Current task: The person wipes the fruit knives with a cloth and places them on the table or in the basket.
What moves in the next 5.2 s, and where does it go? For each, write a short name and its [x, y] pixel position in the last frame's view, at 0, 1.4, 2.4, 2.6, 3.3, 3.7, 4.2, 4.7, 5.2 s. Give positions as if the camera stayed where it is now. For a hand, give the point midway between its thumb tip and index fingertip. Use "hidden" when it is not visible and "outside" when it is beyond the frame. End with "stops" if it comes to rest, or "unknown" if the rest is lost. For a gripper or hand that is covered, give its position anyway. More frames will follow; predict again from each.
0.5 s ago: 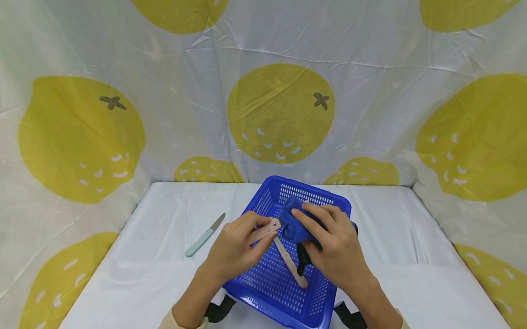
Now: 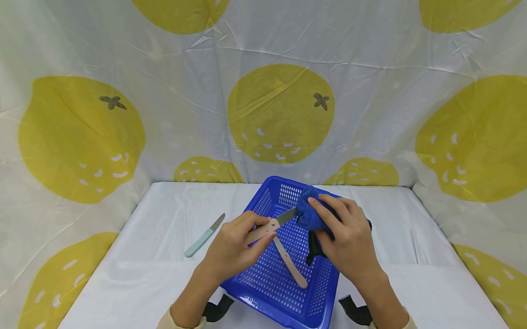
pink-handled fruit knife: [273, 226] [275, 227] [273, 221] [272, 219] [270, 213] [271, 215] [275, 215] [273, 223] [274, 223]
blue cloth with black trim: [317, 218] [300, 230] [333, 211] [332, 211] [326, 214] [318, 219] [306, 225] [298, 230] [298, 230]
left hand: [266, 231] [271, 230] [265, 228] [264, 227] [261, 219] [261, 220] [267, 221] [272, 224] [271, 225]
right hand: [307, 213] [292, 226] [327, 205] [326, 206] [318, 209] [311, 213] [297, 220] [287, 225] [289, 225]

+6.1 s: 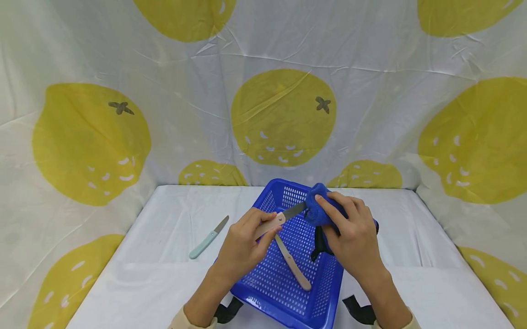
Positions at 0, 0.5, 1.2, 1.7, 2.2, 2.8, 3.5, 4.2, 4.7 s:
blue cloth with black trim: [324, 215] [318, 217] [301, 231] [307, 225] [325, 214] [317, 221] [306, 228] [328, 214] [316, 223]
right hand: [315, 210] [312, 212] [292, 227] [301, 221] [318, 210] [310, 218] [298, 225] [322, 210] [309, 220]

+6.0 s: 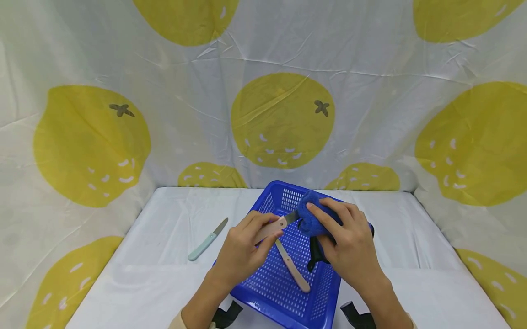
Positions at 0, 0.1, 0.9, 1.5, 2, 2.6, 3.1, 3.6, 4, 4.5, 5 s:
pink-handled fruit knife: [281, 223] [281, 223] [267, 214] [266, 220] [268, 266] stops
mint-handled fruit knife: [210, 239] [210, 239] [210, 239] [210, 239] [210, 239] [210, 239] [210, 239] [208, 238] [207, 228] [210, 216] [243, 225]
blue cloth with black trim: [316, 221] [318, 220] [338, 211] [335, 213] [335, 214] [335, 215] [333, 215] [331, 217] [330, 218] [326, 220] [316, 223]
left hand: [274, 227] [274, 227] [258, 219] [257, 224] [259, 220] [231, 208] [205, 221] [204, 240] [204, 228] [218, 206] [244, 216]
right hand: [308, 219] [309, 219] [332, 206] [329, 208] [329, 209] [328, 210] [326, 211] [323, 212] [321, 212] [316, 214] [305, 218]

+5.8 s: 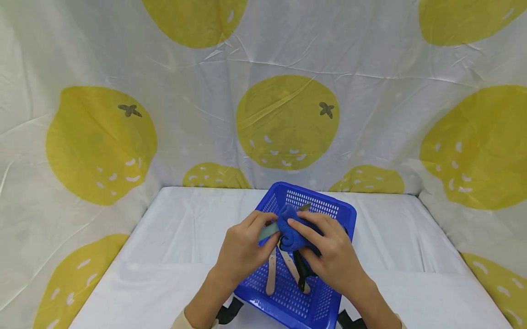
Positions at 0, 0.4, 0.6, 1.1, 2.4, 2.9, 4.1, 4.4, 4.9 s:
blue cloth with black trim: [297, 235] [298, 235] [300, 233] [314, 224] [299, 236] [303, 232] [313, 229] [300, 239] [303, 235]
right hand: [288, 234] [288, 233] [291, 230] [307, 221] [290, 232] [295, 230] [304, 226] [294, 238] [295, 233]

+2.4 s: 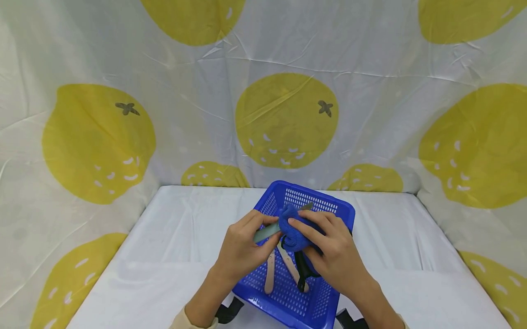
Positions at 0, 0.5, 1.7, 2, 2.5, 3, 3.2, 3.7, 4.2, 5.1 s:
blue cloth with black trim: [298, 235] [302, 231] [312, 228] [299, 238] [302, 234] [318, 222] [332, 215] [320, 221] [299, 235] [315, 224]
right hand: [289, 231] [294, 229] [303, 225] [292, 237] [294, 232] [311, 218] [323, 211] [313, 220] [290, 236] [306, 220]

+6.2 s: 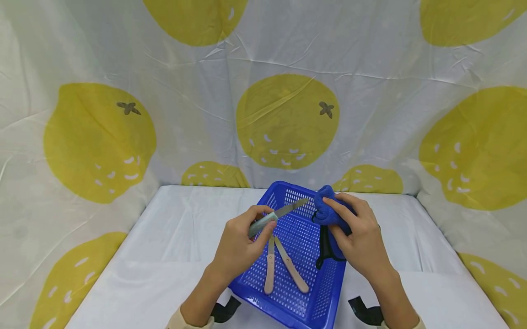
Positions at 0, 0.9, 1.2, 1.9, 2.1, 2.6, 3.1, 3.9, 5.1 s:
mint-handled fruit knife: [274, 216] [276, 216] [279, 219] [277, 226] [278, 226] [284, 224] [284, 222] [279, 217] [281, 226]
blue cloth with black trim: [331, 217] [324, 219] [317, 224] [299, 235] [300, 233] [306, 231] [321, 221] [328, 217] [302, 233]
left hand: [268, 221] [270, 223] [273, 225] [275, 227] [276, 228] [277, 229] [275, 228] [271, 225] [277, 228]
right hand: [324, 212] [318, 218] [310, 222] [290, 233] [293, 232] [299, 229] [313, 219] [320, 213] [294, 231]

